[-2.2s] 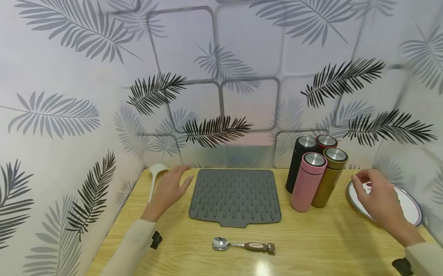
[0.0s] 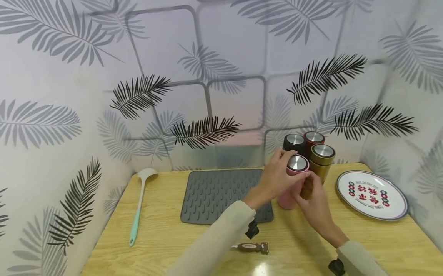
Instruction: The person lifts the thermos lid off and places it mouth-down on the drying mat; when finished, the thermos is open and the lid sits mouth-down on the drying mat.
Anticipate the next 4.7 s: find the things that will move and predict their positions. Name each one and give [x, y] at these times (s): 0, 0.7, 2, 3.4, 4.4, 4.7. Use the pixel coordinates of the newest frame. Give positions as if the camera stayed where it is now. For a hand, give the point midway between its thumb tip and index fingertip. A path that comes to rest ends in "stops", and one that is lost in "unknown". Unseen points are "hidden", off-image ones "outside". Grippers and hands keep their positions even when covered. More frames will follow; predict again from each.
pink thermos body: [291, 192] [299, 209] [296, 222] [292, 224] [286, 200] [287, 202]
pink thermos lid: [298, 165] [277, 179] [265, 198] [264, 207] [261, 191] [260, 196]
left hand: [298, 161] [279, 176] [267, 193] [265, 207] [261, 195] [259, 196]
right hand: [294, 178] [281, 188] [273, 202] [272, 205] [269, 193] [268, 195]

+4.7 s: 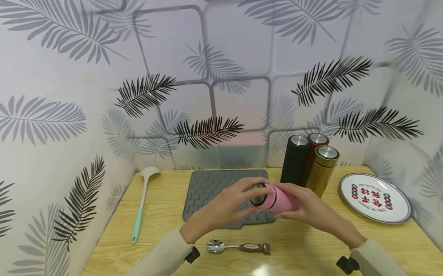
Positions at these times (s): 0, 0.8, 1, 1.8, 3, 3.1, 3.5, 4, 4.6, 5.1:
pink thermos body: [291, 203] [287, 196] [286, 195] [289, 189] [294, 188] [295, 188] [294, 186] stops
pink thermos lid: [264, 196] [258, 187] [257, 184] [238, 173] [204, 177] stops
left hand: [263, 196] [258, 177] [256, 175] [242, 167] [208, 172] stops
right hand: [271, 196] [270, 189] [268, 188] [276, 183] [287, 176] [287, 175] [288, 174] [288, 174] [292, 177] [324, 170]

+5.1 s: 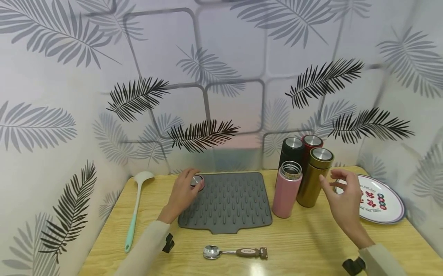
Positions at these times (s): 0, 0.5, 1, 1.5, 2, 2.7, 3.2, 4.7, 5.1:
gold thermos body: [313, 184] [312, 184] [314, 188] [327, 193] [301, 203] [284, 219] stops
gold thermos lid: [321, 158] [321, 158] [321, 158] [321, 161] [276, 190] [255, 214] [248, 213] [246, 213] [249, 211]
left hand: [204, 173] [211, 177] [223, 180] [239, 185] [244, 192] [256, 211] [252, 203] [252, 202] [254, 210]
right hand: [319, 172] [310, 172] [308, 172] [314, 179] [288, 195] [272, 209] [269, 210] [268, 214] [268, 209]

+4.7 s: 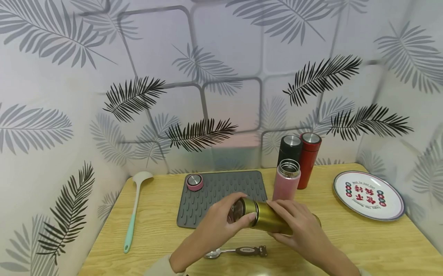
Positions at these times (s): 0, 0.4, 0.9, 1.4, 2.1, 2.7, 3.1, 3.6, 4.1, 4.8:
gold thermos body: [278, 219] [279, 216] [277, 215] [277, 215] [278, 216] [274, 215] [273, 216] [282, 211] [309, 209] [313, 199]
gold thermos lid: [244, 212] [247, 210] [246, 210] [245, 208] [246, 213] [241, 206] [240, 205] [221, 196] [217, 182] [216, 181]
left hand: [250, 201] [253, 209] [249, 209] [249, 200] [250, 211] [245, 197] [246, 194] [231, 188] [223, 177] [221, 177]
right hand: [266, 212] [267, 208] [265, 207] [266, 208] [266, 209] [265, 207] [263, 209] [276, 205] [301, 196] [308, 186]

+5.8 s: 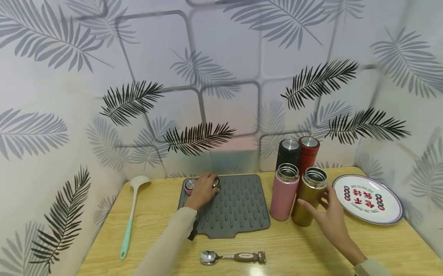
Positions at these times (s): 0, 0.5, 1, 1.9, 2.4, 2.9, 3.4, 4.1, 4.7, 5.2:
red thermos body: [306, 163] [306, 163] [306, 163] [306, 163] [306, 160] [308, 160] [328, 156] hidden [314, 196] [305, 207]
red thermos lid: [309, 145] [309, 145] [309, 145] [309, 145] [309, 146] [311, 146] [327, 127] [285, 149] [266, 185] [257, 201]
left hand: [220, 179] [221, 179] [219, 178] [216, 183] [234, 186] [255, 186] [265, 184] [279, 186] [266, 184] [262, 200]
right hand: [304, 186] [305, 186] [312, 181] [313, 164] [306, 162] [306, 160] [319, 144] [304, 160] [289, 187] [280, 197]

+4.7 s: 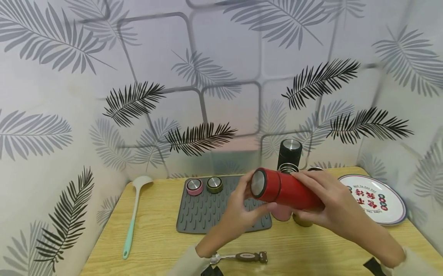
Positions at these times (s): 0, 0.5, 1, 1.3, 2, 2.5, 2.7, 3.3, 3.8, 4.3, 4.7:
red thermos body: [301, 194] [294, 204] [290, 210] [284, 214] [276, 220] [275, 223] [271, 227] [271, 228] [269, 229] stops
red thermos lid: [265, 185] [256, 200] [251, 208] [245, 208] [243, 208] [242, 214] [238, 216] [239, 219] [236, 219] [234, 215] [238, 217]
left hand: [266, 183] [263, 200] [259, 201] [256, 194] [246, 203] [248, 208] [246, 204] [244, 216] [240, 209] [239, 201] [243, 214]
right hand: [289, 187] [280, 196] [274, 202] [269, 207] [263, 211] [262, 216] [259, 219] stops

